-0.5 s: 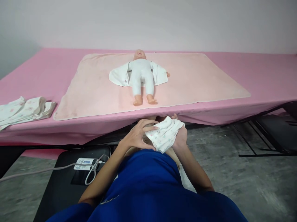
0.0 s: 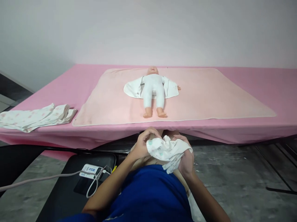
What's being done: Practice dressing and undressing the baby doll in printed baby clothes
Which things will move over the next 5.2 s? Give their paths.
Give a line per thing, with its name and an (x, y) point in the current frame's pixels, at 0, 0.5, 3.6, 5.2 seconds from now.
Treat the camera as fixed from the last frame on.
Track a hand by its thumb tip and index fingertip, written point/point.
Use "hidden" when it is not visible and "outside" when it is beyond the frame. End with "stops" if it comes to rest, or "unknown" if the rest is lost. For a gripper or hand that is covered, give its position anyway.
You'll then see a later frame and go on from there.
white printed baby pants: (169, 151) (172, 149) (154, 63) (161, 56)
left hand: (161, 144)/(158, 140) (179, 145)/(177, 135) (148, 36)/(153, 44) (154, 44)/(155, 58)
right hand: (179, 143)/(175, 137) (171, 163)/(181, 139) (154, 65)/(154, 69) (163, 50)/(162, 61)

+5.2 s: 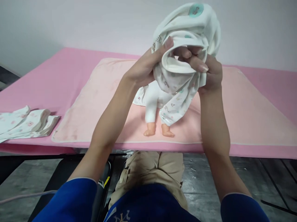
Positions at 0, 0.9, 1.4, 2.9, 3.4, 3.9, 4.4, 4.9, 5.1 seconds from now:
white printed baby pants: (185, 55) (153, 133) (155, 122) (161, 116) (163, 114) (163, 114) (165, 114) stops
baby doll: (157, 99) (157, 99) (158, 97) (160, 90) (160, 90) stops
left hand: (177, 32)/(173, 57) (144, 135)/(144, 130) (142, 121)/(146, 116) (160, 116)/(162, 116) (161, 115)/(168, 110) (161, 118)/(166, 114) (162, 113)/(163, 111) (161, 115)/(168, 113) (161, 118)/(163, 117)
right hand: (194, 47)/(184, 62) (158, 133)/(156, 127) (159, 122)/(156, 117) (167, 111)/(161, 111) (169, 103)/(163, 107) (169, 105)/(165, 111) (169, 116)/(163, 115) (172, 114)/(165, 116) (180, 126)/(174, 125)

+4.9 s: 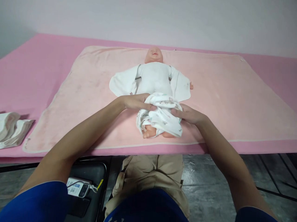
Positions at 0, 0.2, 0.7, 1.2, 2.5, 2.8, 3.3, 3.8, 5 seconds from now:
white printed baby pants: (161, 115) (162, 116) (161, 117) (170, 131) (163, 118) (158, 114) (155, 107) (153, 103) (151, 104)
baby doll: (155, 85) (155, 86) (155, 88) (157, 93) (155, 87) (155, 84) (154, 82) (152, 78) (152, 82)
left hand: (157, 116)/(165, 112) (157, 120)/(160, 118) (159, 123)/(162, 117) (165, 128)/(164, 120) (166, 124)/(162, 112) (154, 99)/(148, 101) (147, 89)/(140, 92) (143, 79)/(136, 88) (145, 61)/(141, 69)
right hand: (171, 114)/(162, 116) (180, 129)/(173, 127) (167, 121)/(164, 110) (180, 139)/(182, 133) (163, 98)/(162, 101) (163, 98)/(164, 94) (167, 84)/(171, 91) (161, 79)/(170, 89) (160, 68)/(167, 75)

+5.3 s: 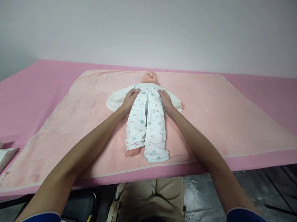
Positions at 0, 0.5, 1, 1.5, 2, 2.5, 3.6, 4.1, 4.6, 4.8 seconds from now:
white printed baby pants: (148, 122) (146, 124) (147, 120) (146, 125) (144, 136) (148, 130) (146, 129) (146, 125) (151, 125) (149, 125)
left hand: (141, 89)/(136, 96) (135, 110)/(130, 107) (139, 146)/(133, 139) (127, 148)/(125, 142) (118, 170)/(120, 159) (150, 157)/(148, 151) (131, 131)/(131, 127) (132, 121)/(131, 122) (139, 122)/(141, 120) (135, 121)/(139, 120)
right hand: (158, 89)/(162, 96) (151, 115)/(150, 113) (145, 144)/(143, 145) (144, 152)/(143, 151) (149, 171)/(147, 167) (172, 159)/(172, 157) (176, 139)/(172, 135) (165, 119)/(167, 122) (163, 120)/(163, 123) (165, 120)/(166, 123)

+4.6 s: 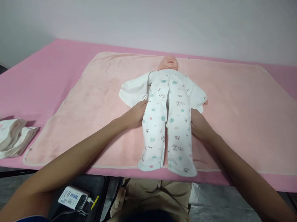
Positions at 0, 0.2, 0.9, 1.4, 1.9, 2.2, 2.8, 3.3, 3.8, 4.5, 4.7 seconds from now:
white printed baby pants: (167, 120) (165, 120) (168, 152) (168, 152) (167, 140) (167, 139) (164, 144) stops
white printed baby shirt: (141, 86) (141, 86) (167, 83) (166, 90) (167, 89) (167, 89) (166, 88) (165, 95) (165, 98) stops
baby doll: (168, 96) (167, 96) (166, 97) (166, 97) (167, 97) (167, 97) (166, 101) stops
left hand: (153, 115)/(155, 113) (149, 113)/(153, 112) (147, 71)/(146, 72) (147, 106)/(143, 104) (153, 111)/(150, 110) (150, 113)/(147, 110) (163, 111)/(161, 108) (167, 94)/(164, 94) (166, 96)/(167, 96) (169, 92)/(167, 96) (173, 94)/(168, 97)
right hand: (182, 116)/(180, 119) (183, 116)/(184, 120) (199, 84)/(202, 87) (187, 113)/(188, 116) (177, 115)/(180, 117) (187, 113)/(192, 122) (173, 108)/(176, 109) (176, 93)/(176, 96) (173, 94)/(174, 95) stops

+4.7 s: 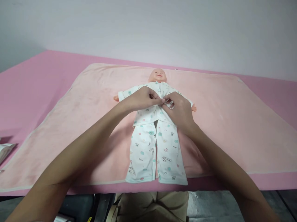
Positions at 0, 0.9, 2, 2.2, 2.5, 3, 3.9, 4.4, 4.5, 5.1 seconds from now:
left hand: (162, 103)/(158, 106) (160, 102)/(155, 104) (159, 96)/(155, 92) (160, 93)/(154, 94) (159, 95)/(158, 92) (159, 93)/(157, 95) (159, 93)/(155, 95) (160, 93)/(149, 95) (162, 94)/(153, 96) (160, 91)/(151, 95)
right hand: (163, 103)/(164, 104) (161, 103)/(163, 105) (158, 119)/(161, 118) (167, 94)/(163, 90) (163, 93)/(164, 91) (160, 93)/(163, 91) (159, 93)/(164, 91) (159, 93)/(163, 93) (159, 94)/(166, 93) (159, 90)/(163, 95)

